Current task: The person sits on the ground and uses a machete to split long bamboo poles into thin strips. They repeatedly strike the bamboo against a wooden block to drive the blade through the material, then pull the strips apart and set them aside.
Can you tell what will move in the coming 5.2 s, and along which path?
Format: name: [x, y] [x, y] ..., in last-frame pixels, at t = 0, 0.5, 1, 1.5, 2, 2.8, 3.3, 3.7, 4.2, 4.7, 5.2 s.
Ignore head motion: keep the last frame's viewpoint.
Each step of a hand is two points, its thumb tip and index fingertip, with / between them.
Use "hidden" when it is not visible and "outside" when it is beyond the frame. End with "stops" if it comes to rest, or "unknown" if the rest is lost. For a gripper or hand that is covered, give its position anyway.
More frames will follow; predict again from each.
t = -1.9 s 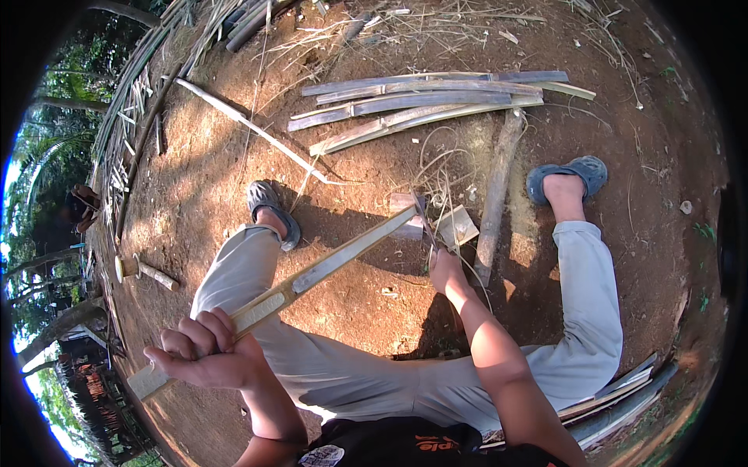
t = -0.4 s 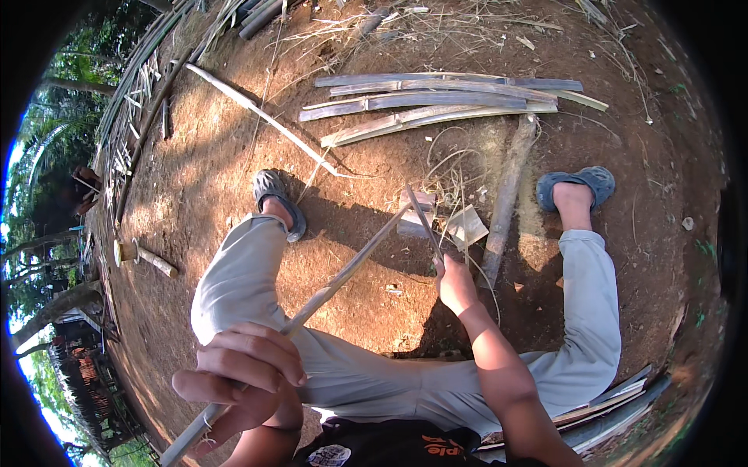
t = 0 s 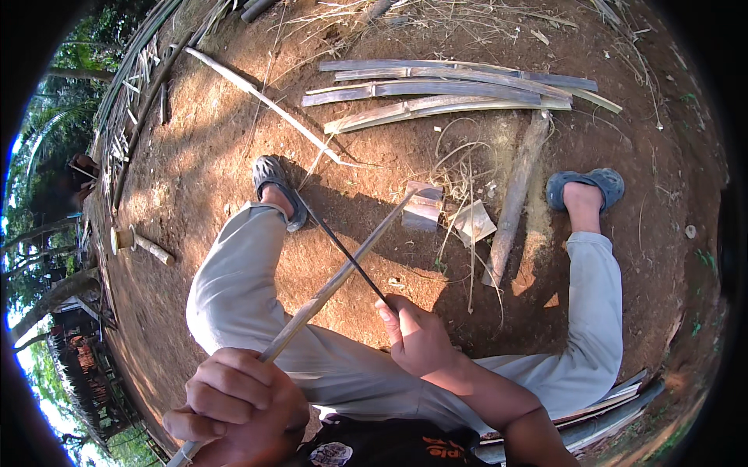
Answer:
flat bamboo slat: [324, 295] [330, 290] [326, 290] [323, 274] [322, 284] [332, 267] [337, 261] [325, 263] [319, 259] [287, 271] [273, 243]
machete: [356, 266] [364, 265] [364, 267] [405, 233] [384, 256] [423, 224] [433, 219] [422, 213] [421, 219] [437, 223] [443, 231]
left hand: outside/[223, 419] [183, 456]/[232, 405] [187, 459]/[228, 405] [158, 426]/[204, 377] [163, 432]/[209, 382] [154, 420]/[198, 372] [147, 407]/[195, 363] [143, 400]/[191, 356] [136, 387]/[186, 349] [98, 384]/[134, 350] [121, 180]/[154, 182]
right hand: [386, 312]/[387, 299] [383, 318]/[386, 305] [394, 300]/[400, 297] [413, 268]/[418, 269] [412, 277]/[418, 278] [426, 252]/[430, 257] [430, 247]/[431, 252] [425, 239]/[426, 249] [424, 239]/[428, 250] [430, 246]/[433, 258] [444, 243]/[451, 249]

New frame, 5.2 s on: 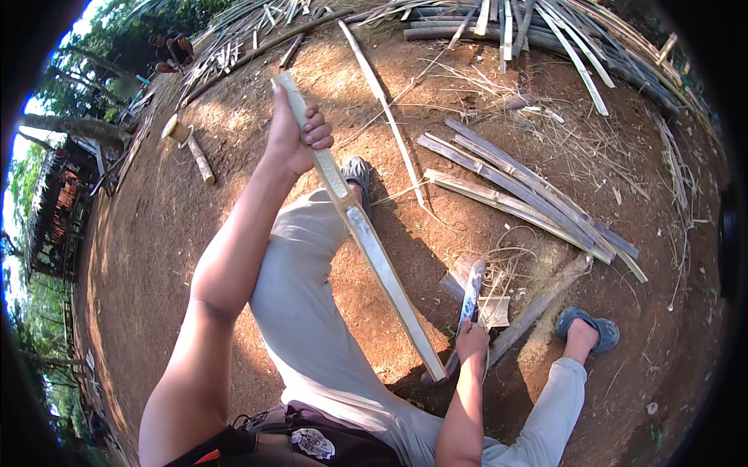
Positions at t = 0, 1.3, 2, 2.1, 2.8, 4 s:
flat bamboo slat: [363, 233] [394, 218] [419, 255] [424, 255] [490, 148] [491, 108]
machete: [469, 306] [471, 309] [471, 309] [471, 309] [470, 307] [644, 251]
left hand: [273, 86]/[304, 114] [356, 113]/[365, 124] [387, 233]/[398, 211] [385, 238]/[389, 215] [457, 221]/[445, 238] [459, 171]/[462, 202]
right hand: [465, 315]/[465, 323] [428, 337]/[422, 327] [490, 352]/[497, 337] [496, 352]/[504, 337] [456, 332]/[471, 327] [653, 298]/[659, 309]

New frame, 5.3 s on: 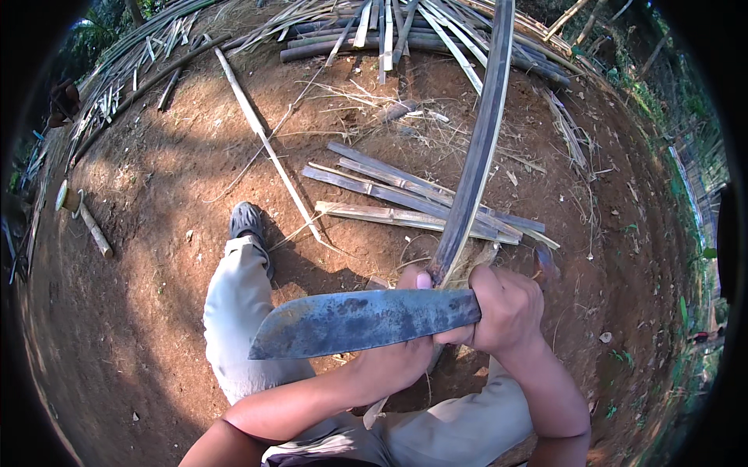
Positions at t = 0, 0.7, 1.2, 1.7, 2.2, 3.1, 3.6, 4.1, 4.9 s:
flat bamboo slat: [473, 181] [494, 225] [483, 206] [486, 250] [492, 260] [508, 252] [476, 246] [466, 254] [468, 246]
machete: [403, 316] [545, 194] [438, 301] [513, 220] [534, 220] [582, 246] [579, 230] [559, 228] [413, 314]
left hand: [424, 309]/[423, 262] [436, 311]/[429, 336] [442, 309]/[444, 311] [449, 351]/[433, 350] [437, 361]/[423, 357] [438, 359]/[427, 361] [436, 302]/[453, 327] [433, 297]/[456, 310] [423, 305]/[433, 333]
right hand: [420, 338]/[483, 300] [540, 225]/[561, 246] [444, 326]/[492, 306] [522, 247]/[536, 255] [530, 246]/[541, 258] [557, 248]/[556, 266] [558, 236]/[548, 235] [535, 261]/[520, 254] [460, 304]/[467, 302]

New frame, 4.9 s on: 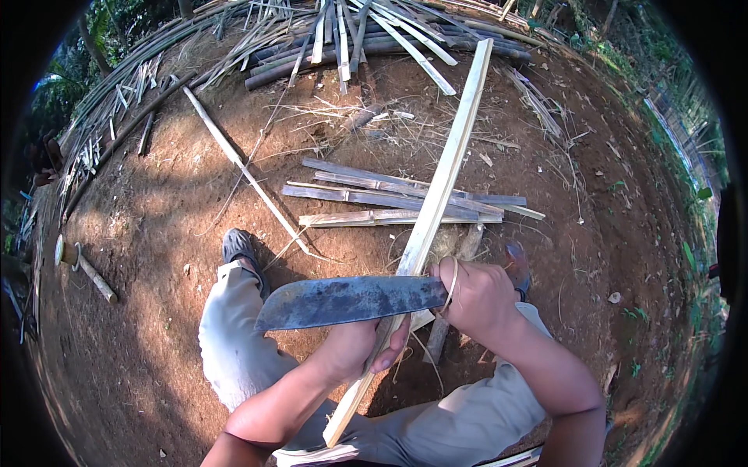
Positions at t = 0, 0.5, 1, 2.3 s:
flat bamboo slat: [428, 224] [443, 247] [460, 248] [491, 263]
machete: [386, 297] [492, 178] [549, 185] [570, 177]
left hand: [394, 287]/[411, 313] [401, 306]/[413, 328] [399, 326]/[407, 344] [416, 350]/[416, 370]
right hand: [436, 283]/[442, 280] [511, 205]/[519, 206] [541, 204]/[540, 226] [561, 195]/[561, 210]

